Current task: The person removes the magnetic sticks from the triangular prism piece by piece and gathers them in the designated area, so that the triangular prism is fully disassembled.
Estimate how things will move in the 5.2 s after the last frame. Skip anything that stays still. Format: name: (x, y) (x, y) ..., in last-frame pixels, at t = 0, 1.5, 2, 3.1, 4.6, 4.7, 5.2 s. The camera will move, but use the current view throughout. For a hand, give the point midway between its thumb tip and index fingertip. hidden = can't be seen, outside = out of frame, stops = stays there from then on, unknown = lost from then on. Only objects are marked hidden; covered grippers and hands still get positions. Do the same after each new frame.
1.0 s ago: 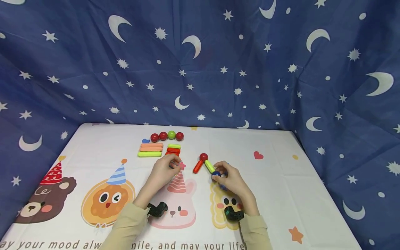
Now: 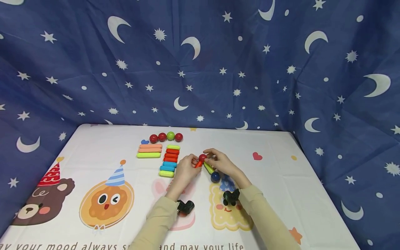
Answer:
short red magnetic stick: (199, 165) (191, 167) (174, 177) (167, 179) stops
left hand: (199, 164) (195, 167) (177, 177) (164, 179) (197, 162) stops
right hand: (204, 156) (203, 157) (203, 159) (206, 166) (203, 167) stops

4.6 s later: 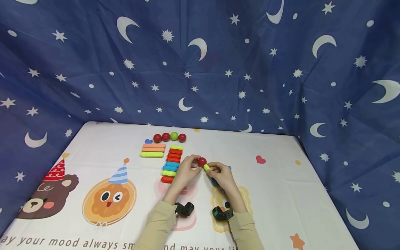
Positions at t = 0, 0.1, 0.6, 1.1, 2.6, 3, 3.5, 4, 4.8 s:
red magnetic ball: (202, 162) (202, 162) (201, 163) (202, 165) (190, 160) (164, 148) (150, 136) stops
left hand: (200, 163) (200, 163) (203, 163) (204, 165) (191, 159) (164, 147) (149, 135) stops

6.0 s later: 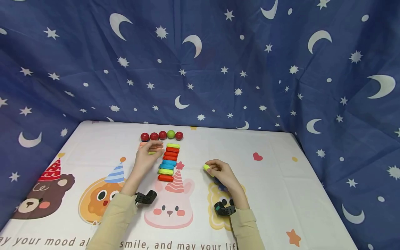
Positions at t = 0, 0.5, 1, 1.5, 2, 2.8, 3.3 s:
short yellow magnetic stick: (208, 168) (208, 170) (209, 172) (208, 173) (207, 172) (189, 179) (166, 186)
blue magnetic ball: hidden hidden hidden (219, 177) (219, 173) (217, 166) (199, 151)
left hand: (163, 147) (198, 167) (208, 171) (205, 171) (206, 172) (187, 180) (162, 186)
right hand: (206, 167) (206, 168) (208, 171) (212, 177) (213, 172) (211, 165) (195, 151)

